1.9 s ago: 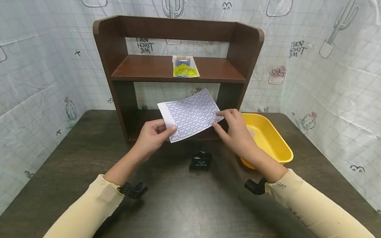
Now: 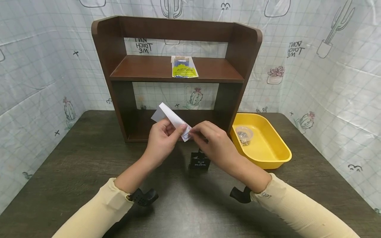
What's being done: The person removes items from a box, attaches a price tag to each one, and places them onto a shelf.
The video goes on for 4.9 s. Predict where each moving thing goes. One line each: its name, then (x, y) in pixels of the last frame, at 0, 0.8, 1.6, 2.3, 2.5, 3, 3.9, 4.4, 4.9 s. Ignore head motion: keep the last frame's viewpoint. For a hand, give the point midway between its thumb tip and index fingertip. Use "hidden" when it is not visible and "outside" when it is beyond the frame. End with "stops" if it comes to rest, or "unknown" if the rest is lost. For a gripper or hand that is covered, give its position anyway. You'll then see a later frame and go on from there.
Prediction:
white sheet of price labels: (171, 118) (163, 131) (152, 164) (151, 167) (148, 166) stops
small price sticker: (188, 132) (198, 136) (208, 142) (207, 146) (207, 146) (203, 152) (203, 161) (201, 165) (200, 164)
left hand: (192, 126) (171, 130) (134, 169) (133, 170) (156, 158) (200, 154) (204, 155) (204, 155) (205, 159)
right hand: (197, 135) (209, 137) (219, 144) (218, 147) (217, 148) (214, 153) (214, 163) (211, 167) (211, 167)

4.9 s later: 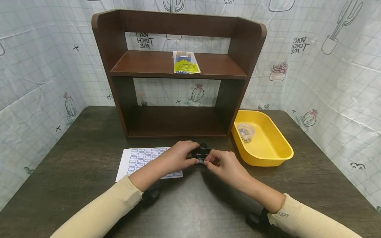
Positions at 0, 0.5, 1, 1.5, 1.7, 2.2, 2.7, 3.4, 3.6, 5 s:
small black ink bottle: (202, 154) (202, 154) (202, 153) (203, 153) (202, 153) (202, 153) (201, 155) (201, 155) (201, 154) (173, 125)
small price sticker: (201, 161) (202, 161) (202, 160) (202, 161) (202, 160) (202, 160) (202, 159) (202, 159) (201, 160) (175, 128)
left hand: (206, 156) (206, 156) (207, 156) (206, 156) (207, 156) (207, 156) (175, 123) (127, 96) (129, 101) (127, 102)
right hand: (213, 164) (212, 164) (215, 160) (211, 157) (211, 157) (213, 157) (213, 155) (213, 155) (213, 155) (185, 124)

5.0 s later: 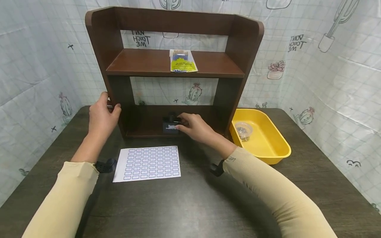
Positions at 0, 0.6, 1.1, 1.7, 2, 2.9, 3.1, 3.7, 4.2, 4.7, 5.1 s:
small black ink bottle: (171, 124) (162, 122) stops
small price sticker: (172, 127) (163, 127) stops
right hand: (183, 123) (174, 122) (173, 122) (173, 122) (174, 122) (212, 131) (233, 130) (257, 113) (251, 125) (249, 129) (251, 127)

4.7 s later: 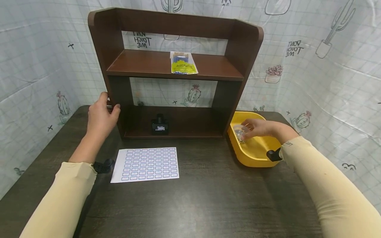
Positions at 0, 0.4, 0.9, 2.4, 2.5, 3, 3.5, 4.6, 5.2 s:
white sheet of price labels: (146, 165) (146, 165) (146, 165) (146, 165) (146, 165) (146, 165) (146, 165) (147, 161) (168, 132)
clear round container of pins: (240, 133) (242, 130) (252, 122) (196, 158) (195, 159) stops
left hand: (123, 102) (122, 101) (123, 101) (123, 102) (123, 101) (123, 102) (127, 125) (138, 145) (151, 122)
right hand: (247, 132) (249, 130) (258, 121) (202, 157) (202, 158) (202, 159) (202, 160) (202, 160) (206, 131)

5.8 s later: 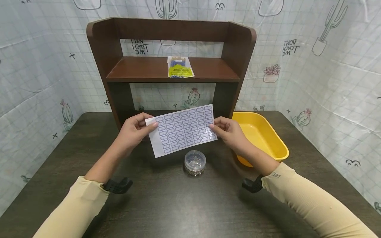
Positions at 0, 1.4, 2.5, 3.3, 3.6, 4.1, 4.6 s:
white sheet of price labels: (182, 130) (178, 139) (174, 138) (174, 143) (175, 142) (171, 134) (142, 146)
small price sticker: hidden hidden (182, 126) (182, 128) (182, 128) (186, 128) (204, 135)
left hand: (164, 124) (188, 127) (187, 130) (186, 129) (186, 128) (170, 119) (136, 124)
right hand: (215, 127) (193, 126) (192, 129) (193, 131) (193, 132) (196, 132) (215, 139)

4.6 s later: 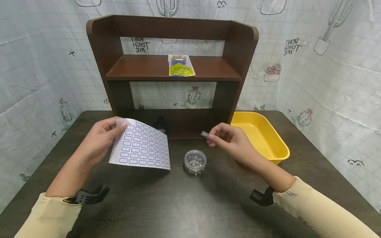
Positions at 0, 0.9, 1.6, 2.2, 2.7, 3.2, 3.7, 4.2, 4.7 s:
white sheet of price labels: (142, 145) (151, 179) stops
small price sticker: (205, 134) (214, 153) (210, 160) (203, 172) (198, 173) stops
left hand: (136, 123) (138, 164) (189, 154) (201, 158) (201, 159) (202, 163) stops
right hand: (215, 139) (225, 157) (222, 163) (214, 173) (209, 175) (208, 175) (209, 174) (210, 165) (203, 161)

